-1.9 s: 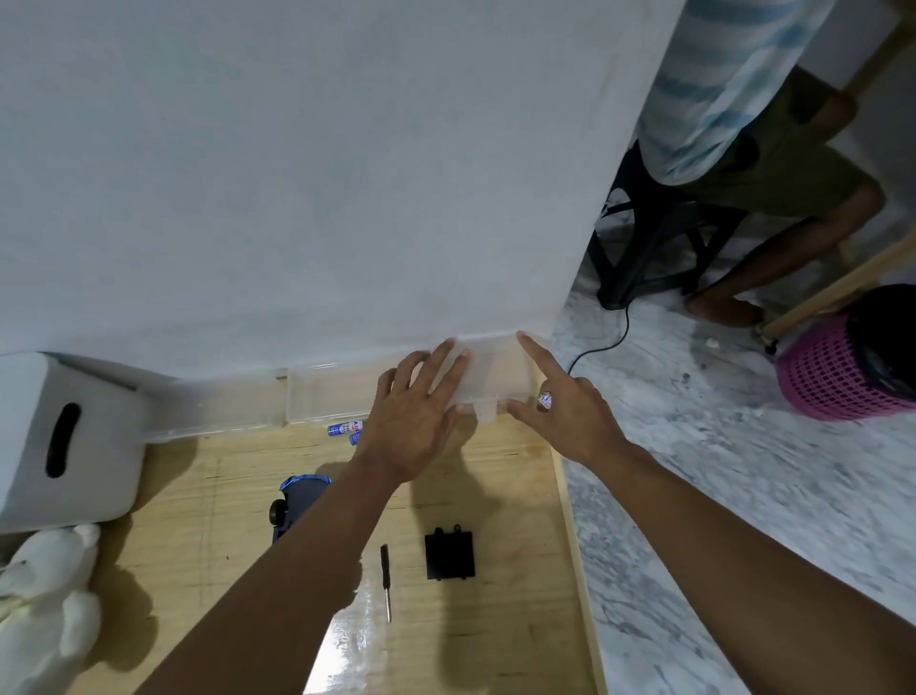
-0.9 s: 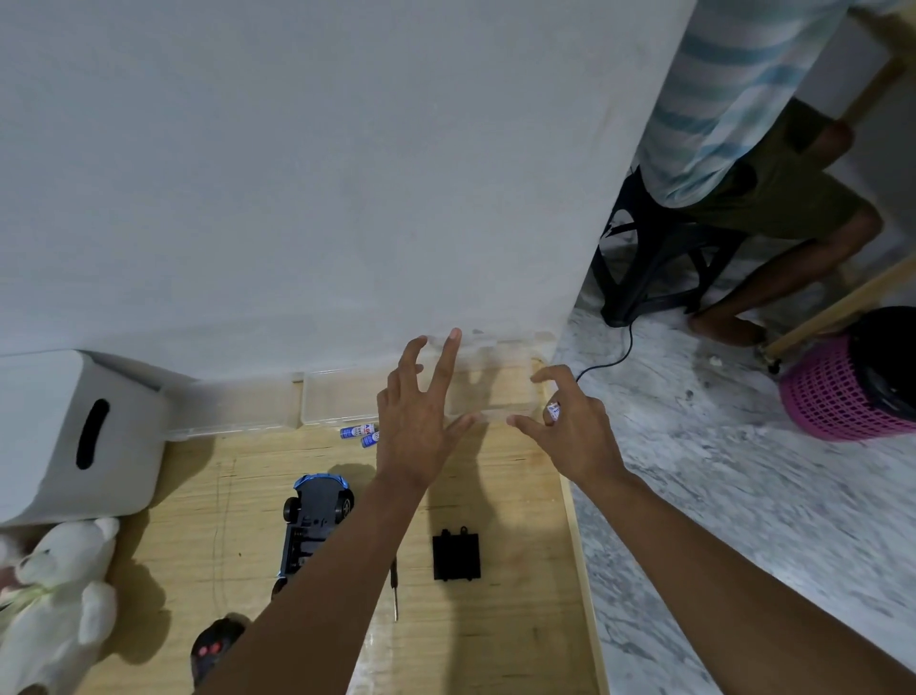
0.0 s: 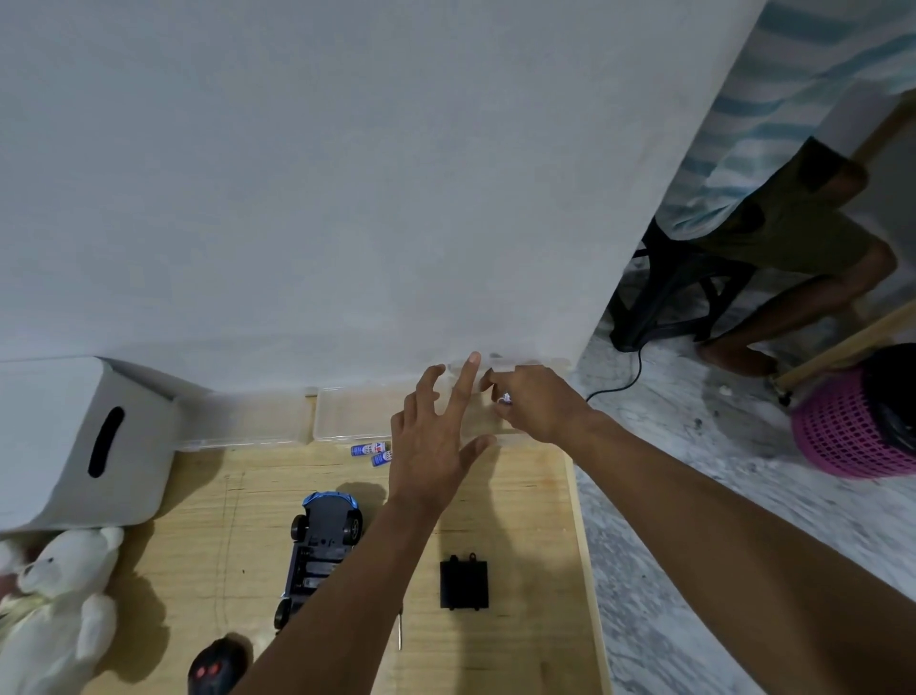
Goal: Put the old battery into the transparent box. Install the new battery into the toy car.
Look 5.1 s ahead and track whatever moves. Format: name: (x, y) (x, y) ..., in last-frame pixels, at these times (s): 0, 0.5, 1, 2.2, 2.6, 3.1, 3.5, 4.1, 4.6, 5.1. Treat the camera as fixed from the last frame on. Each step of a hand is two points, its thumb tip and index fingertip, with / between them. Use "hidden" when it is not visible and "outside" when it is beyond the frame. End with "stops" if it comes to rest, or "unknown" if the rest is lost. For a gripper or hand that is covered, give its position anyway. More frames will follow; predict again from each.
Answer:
blue toy car: (321, 547) (321, 547) (321, 547) (312, 580) (317, 571) (275, 537) (254, 541) (262, 537) (263, 537) (267, 531)
blue and white battery: (505, 398) (500, 413) (529, 408) stops
blue and white battery: (368, 449) (368, 449) (368, 449) (368, 449) (368, 449) (368, 449) (368, 449) (368, 449) (363, 451) (365, 476)
left hand: (499, 435)/(470, 355) (500, 430)/(468, 356) (501, 435)/(469, 361) (312, 547)/(307, 491) (316, 618)/(311, 506) (279, 565)/(275, 474) (256, 569)/(250, 480) (260, 568)/(259, 476) (261, 568)/(257, 476) (268, 568)/(261, 474)
right hand: (498, 400)/(483, 386) (485, 414)/(482, 397) (548, 390)/(552, 355) (437, 500)/(414, 479) (426, 491)/(422, 474) (374, 464)/(398, 475) (382, 480)/(395, 452) (368, 474)/(390, 483) (359, 472)/(368, 443) (347, 479)/(363, 471)

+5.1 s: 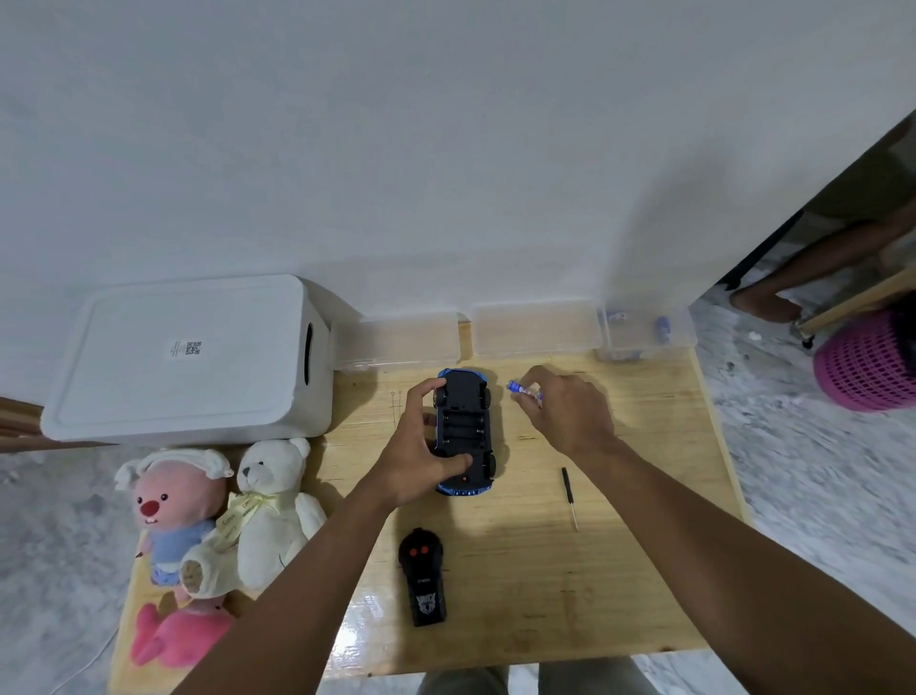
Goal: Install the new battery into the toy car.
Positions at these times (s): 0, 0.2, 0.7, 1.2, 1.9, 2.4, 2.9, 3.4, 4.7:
blue toy car: (464, 431) (470, 427) (493, 427) (494, 432) (496, 439) (493, 438) (491, 433) (499, 434) (504, 455)
blue and white battery: (522, 390) (510, 404) (501, 408) (497, 409) (488, 417) (486, 417) (480, 411) hidden (497, 429)
blue and white battery: hidden (535, 410) (535, 403) (546, 413) (538, 404) (519, 403) (490, 406) (494, 421) (498, 437)
blue and white battery: hidden hidden hidden hidden hidden (566, 423) (537, 423) hidden (543, 452)
left hand: (469, 463)/(447, 384) (477, 459)/(450, 380) (493, 463)/(471, 376) (502, 466)/(470, 378) (506, 474)/(470, 380) (500, 472)/(466, 380) (496, 472)/(463, 374) (506, 479)/(474, 376) (515, 500)/(492, 393)
right hand: (518, 389)/(527, 384) (505, 412)/(511, 401) (494, 420)/(519, 396) (493, 411)/(520, 413) (501, 414)/(518, 419) (510, 420)/(520, 405) (482, 430)/(486, 404) (487, 433)/(467, 416) (525, 460)/(520, 432)

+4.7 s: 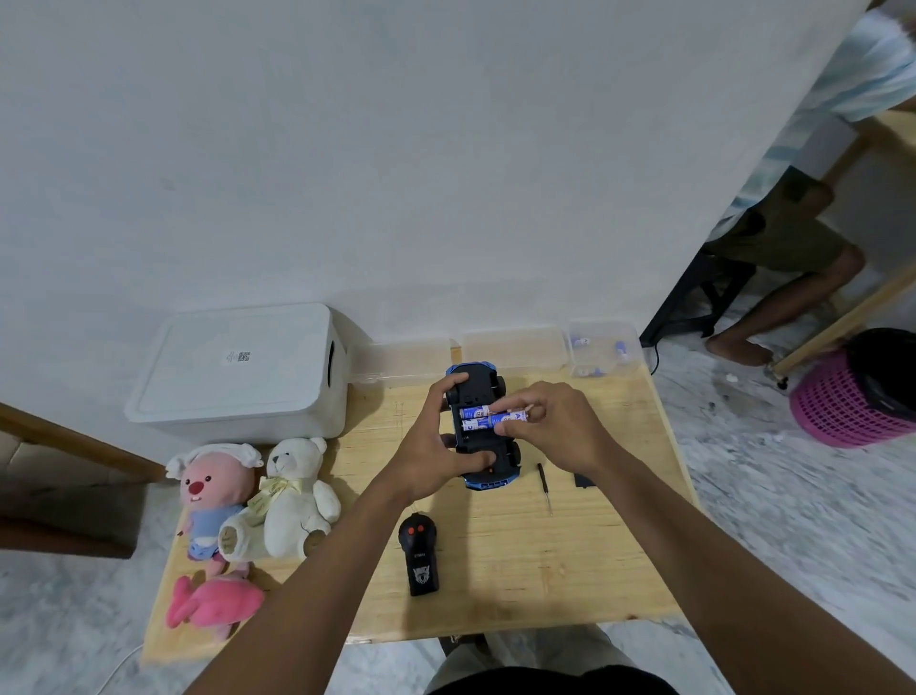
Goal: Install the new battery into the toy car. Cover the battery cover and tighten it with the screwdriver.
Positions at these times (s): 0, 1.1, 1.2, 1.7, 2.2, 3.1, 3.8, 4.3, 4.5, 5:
blue toy car: (481, 426) (481, 399) (478, 395) (511, 408) (532, 437) (535, 443) (546, 429) stops
black battery cover: (582, 480) (582, 480) (582, 480) (582, 480) (599, 464) (602, 416) (566, 420) (561, 423) stops
blue and white battery: (477, 411) (481, 387) (477, 383) (508, 395) (530, 424) (532, 431) hidden hidden hidden hidden
blue and white battery: (479, 423) (483, 398) (479, 394) (511, 406) (532, 434) (535, 441) hidden hidden hidden hidden
blue and white battery: (508, 417) (484, 410) (481, 405) (513, 419) (534, 446) (538, 452) hidden hidden hidden hidden
left hand: (490, 460)/(471, 379) (496, 434)/(468, 356) (494, 429)/(466, 352) (518, 443)/(499, 365) (539, 469)/(521, 393) (546, 477)/(520, 401) (555, 465)/(527, 381) stops
right hand: (496, 427)/(492, 406) (495, 402)/(502, 402) (497, 400)/(500, 402) (560, 418)/(567, 411) (593, 491)/(588, 452) (587, 440)/(592, 412) (555, 443)/(545, 403) (545, 438)/(533, 402) stops

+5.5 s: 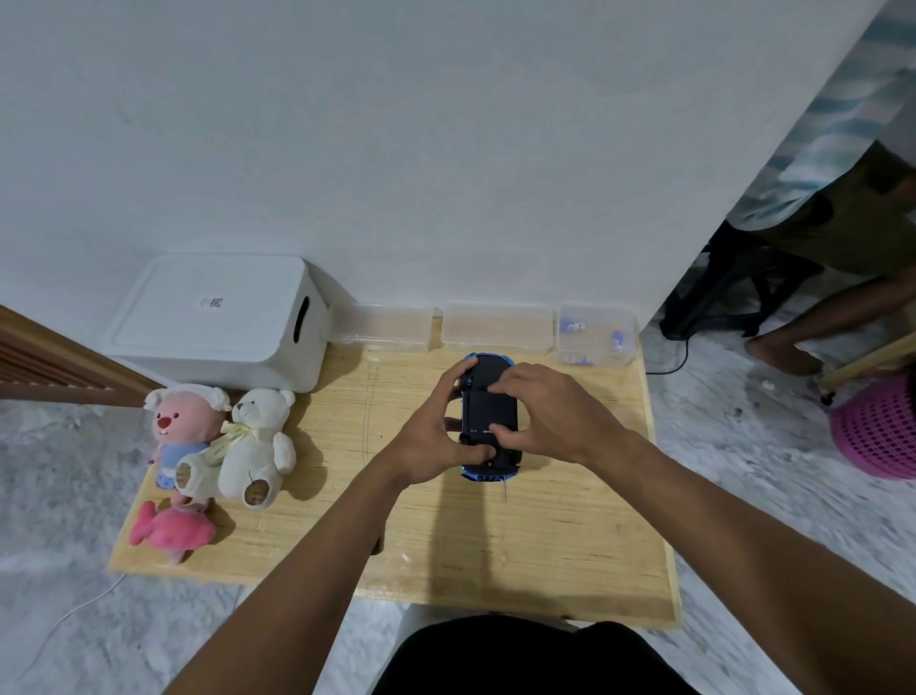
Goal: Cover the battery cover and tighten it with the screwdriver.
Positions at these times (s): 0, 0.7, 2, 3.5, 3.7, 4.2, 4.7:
blue toy car: (490, 417) (488, 417) (492, 425) (432, 421) (422, 419) (419, 398) (410, 395)
black battery cover: (492, 413) (489, 412) (491, 422) (432, 419) (419, 416) (411, 395) (401, 392)
small black screwdriver: (505, 492) (505, 492) (505, 492) (505, 475) (511, 483) (431, 342) (421, 336)
left hand: (491, 455)/(480, 362) (492, 453)/(477, 362) (496, 461)/(480, 370) (437, 457)/(416, 371) (424, 455)/(406, 368) (419, 432)/(412, 340) (410, 430)/(404, 337)
right hand: (490, 426)/(489, 386) (502, 415)/(491, 389) (510, 408)/(494, 398) (496, 455)/(516, 444) (498, 459)/(505, 459) (450, 331)/(445, 324) (439, 335)/(434, 325)

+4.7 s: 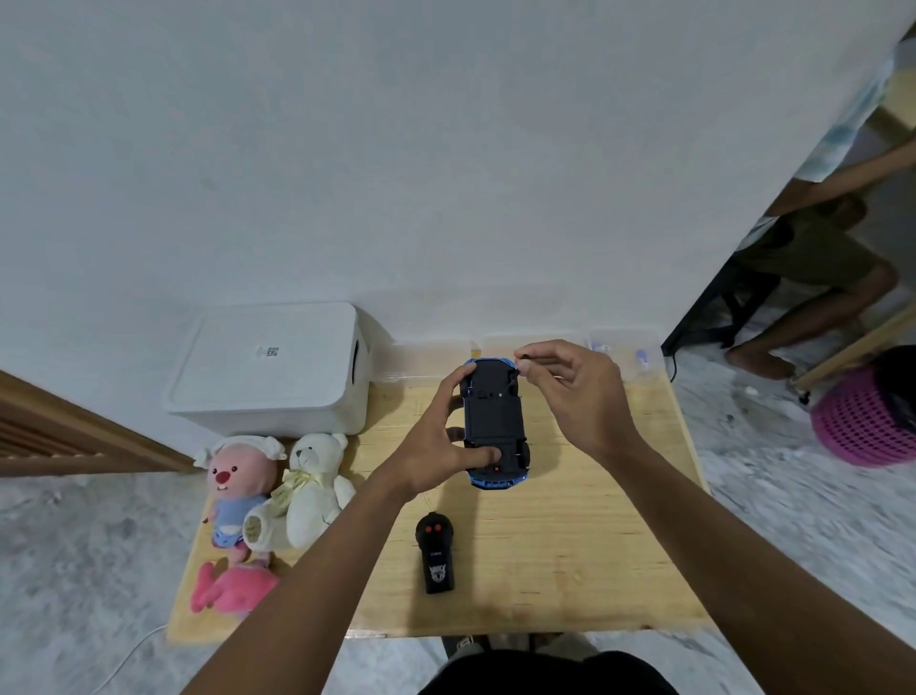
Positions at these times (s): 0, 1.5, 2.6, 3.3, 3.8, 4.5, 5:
blue toy car: (494, 423) (492, 399) (469, 408) (479, 410) stops
black battery cover: (494, 420) (492, 397) (472, 404) (483, 405) stops
small black screwdriver: (517, 365) (499, 345) (477, 345) (490, 342) (494, 336) (485, 334) (483, 331)
left hand: (498, 456)/(480, 369) (497, 433)/(478, 344) (478, 439)/(460, 350) (488, 442)/(469, 351) (488, 440)/(470, 349) stops
right hand: (525, 363)/(519, 355) (503, 337)/(498, 330) (476, 343)/(469, 333) (489, 342)/(481, 331) (489, 335)/(484, 324) (492, 331)/(477, 322) (490, 331)/(477, 323)

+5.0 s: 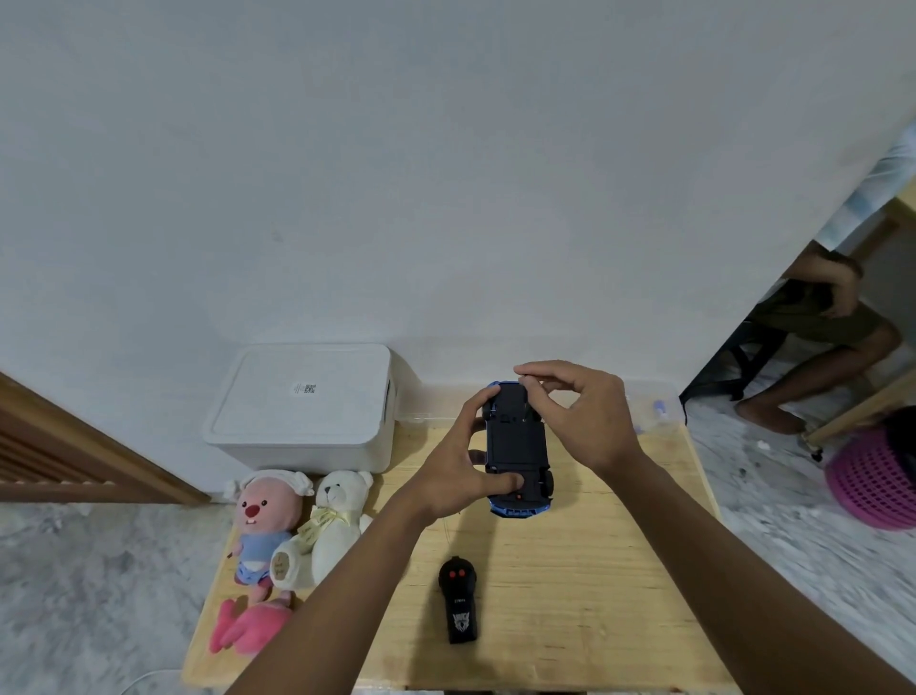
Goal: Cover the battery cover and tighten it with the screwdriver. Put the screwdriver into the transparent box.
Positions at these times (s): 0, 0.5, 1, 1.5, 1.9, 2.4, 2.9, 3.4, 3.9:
blue toy car: (518, 449) (515, 446) (516, 443) (514, 438) (527, 447) (526, 452) (551, 508) (565, 540) (564, 544)
black battery cover: (518, 444) (515, 441) (516, 438) (514, 435) (542, 443) hidden hidden hidden hidden
left hand: (521, 481)/(503, 390) (517, 479)/(500, 389) (520, 475)/(502, 385) (523, 470)/(503, 383) (500, 433)/(499, 375) (521, 429)/(516, 401) (541, 494)/(532, 465) (564, 529)/(550, 496) (460, 446)/(426, 416)
right hand: (530, 380)/(518, 373) (539, 380)/(518, 373) (521, 379)/(532, 377) (574, 389)/(551, 379) (533, 439)/(532, 404) (533, 453)/(538, 401) (566, 518)/(566, 483) (583, 554)/(587, 523) (539, 459)/(532, 431)

